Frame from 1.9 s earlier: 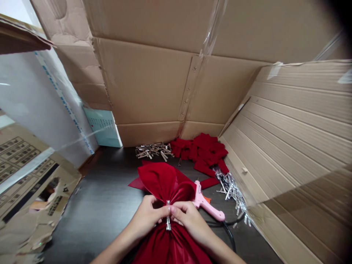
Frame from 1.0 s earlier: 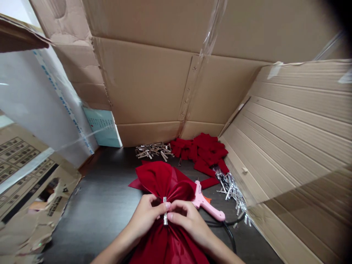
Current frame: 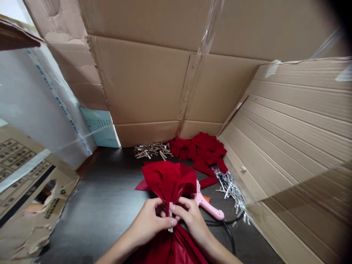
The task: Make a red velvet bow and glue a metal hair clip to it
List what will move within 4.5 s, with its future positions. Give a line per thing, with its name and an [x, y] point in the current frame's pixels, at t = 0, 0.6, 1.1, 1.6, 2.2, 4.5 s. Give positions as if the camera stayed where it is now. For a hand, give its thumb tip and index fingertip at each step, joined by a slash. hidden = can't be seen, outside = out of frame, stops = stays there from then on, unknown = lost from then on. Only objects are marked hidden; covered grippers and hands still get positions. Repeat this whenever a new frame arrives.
left hand: [176, 223]/[173, 215] [176, 221]/[173, 222] [175, 221]/[173, 227] [176, 226]/[169, 226] [176, 222]/[170, 220] unknown
right hand: [169, 204]/[167, 208] [168, 207]/[168, 207] [168, 209]/[167, 209] [169, 207]/[168, 213] [168, 206]/[170, 208] outside

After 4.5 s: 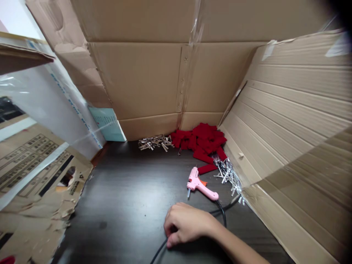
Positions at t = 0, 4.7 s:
right hand: [167, 253]/[169, 243] outside

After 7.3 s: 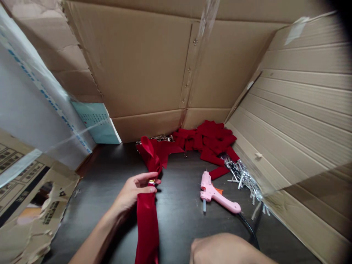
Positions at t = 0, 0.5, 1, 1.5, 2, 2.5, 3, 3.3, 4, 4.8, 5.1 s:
red velvet bow with gold twist tie: [151, 187] [156, 187] [157, 184] [155, 186] [154, 186] [159, 189] [160, 187] [168, 193] [166, 191] [162, 188] [168, 194]
short red velvet strip: [212, 158] [212, 158] [212, 158] [210, 155] [190, 176] [172, 186] [171, 191] [181, 191] [176, 186] [177, 181] [183, 204]
left hand: [158, 188]/[158, 173] [162, 201]/[161, 168] [162, 199]/[161, 168] [159, 194]/[159, 169] [157, 200]/[158, 173] [162, 208]/[163, 177] [164, 205]/[162, 172] [171, 217]/[174, 183] [170, 205]/[170, 175] [164, 195]/[167, 173] [169, 207]/[175, 181]

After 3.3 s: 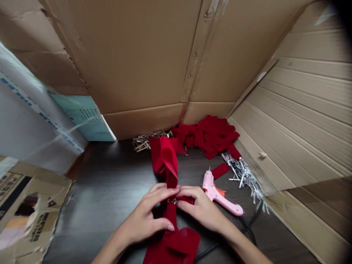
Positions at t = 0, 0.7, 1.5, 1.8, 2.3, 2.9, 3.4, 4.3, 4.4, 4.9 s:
red velvet bow with gold twist tie: [171, 202] [169, 200] [165, 197] [171, 203] [166, 198] [173, 204] [171, 202] [172, 206] stops
short red velvet strip: [185, 199] [179, 194] [180, 189] [187, 214] [178, 205] [186, 198] [184, 198] [183, 198] [183, 198] [183, 201]
left hand: [175, 229]/[177, 190] [173, 215]/[173, 182] [167, 206]/[169, 180] [173, 218]/[179, 189] [169, 207]/[172, 183] [172, 223]/[179, 189] [172, 218]/[176, 189] [177, 228]/[179, 191] [178, 228]/[179, 191] [182, 233]/[180, 195]
right hand: [176, 202]/[170, 204] [179, 199]/[182, 190] [186, 186]/[184, 186] [178, 197]/[176, 195] [175, 206]/[180, 205] [175, 203]/[177, 199] [173, 201]/[174, 197] [174, 200]/[173, 196] [174, 202]/[174, 197] [174, 205]/[177, 204]

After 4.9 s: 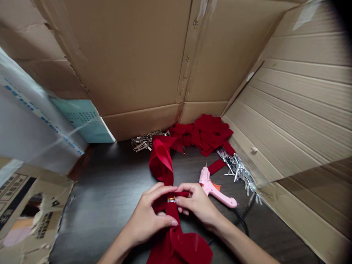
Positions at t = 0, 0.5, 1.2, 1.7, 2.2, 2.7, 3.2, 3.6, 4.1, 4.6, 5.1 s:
left hand: [180, 224]/[177, 190] [182, 231]/[178, 188] [182, 226]/[174, 181] [180, 225]/[171, 180] [182, 227]/[174, 181] [183, 230]/[175, 182] [183, 230]/[175, 181] [179, 224]/[174, 181] [176, 221]/[174, 181] [178, 223]/[173, 181] [178, 219]/[173, 181]
right hand: [172, 199]/[176, 198] [174, 197]/[174, 192] [173, 197]/[176, 193] [173, 198]/[176, 194] [173, 197]/[177, 195] [174, 194]/[175, 196] stops

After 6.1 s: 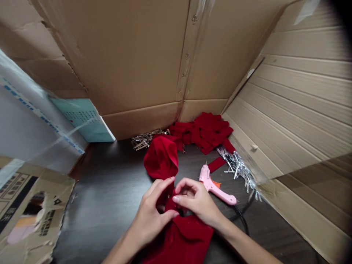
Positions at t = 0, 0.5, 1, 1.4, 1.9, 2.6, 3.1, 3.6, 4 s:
red velvet bow with gold twist tie: [170, 201] [173, 203] [173, 200] [174, 202] [175, 203] [175, 199] [177, 203] [180, 202] [180, 201]
short red velvet strip: [171, 198] [171, 197] [169, 196] [168, 198] [167, 202] [167, 192] [169, 198] stops
left hand: [175, 209]/[175, 179] [179, 216]/[178, 184] [172, 204]/[177, 183] [172, 205]/[175, 180] [180, 208]/[163, 173] [182, 202]/[176, 194] [185, 213]/[177, 200] [178, 219]/[173, 201] [187, 216]/[175, 202]
right hand: [172, 201]/[177, 193] [170, 204]/[181, 196] [174, 195]/[180, 193] [172, 197]/[170, 194] [172, 198]/[167, 191] [175, 193]/[176, 189] [174, 196]/[175, 195] [174, 200]/[174, 198] [176, 200]/[176, 194]

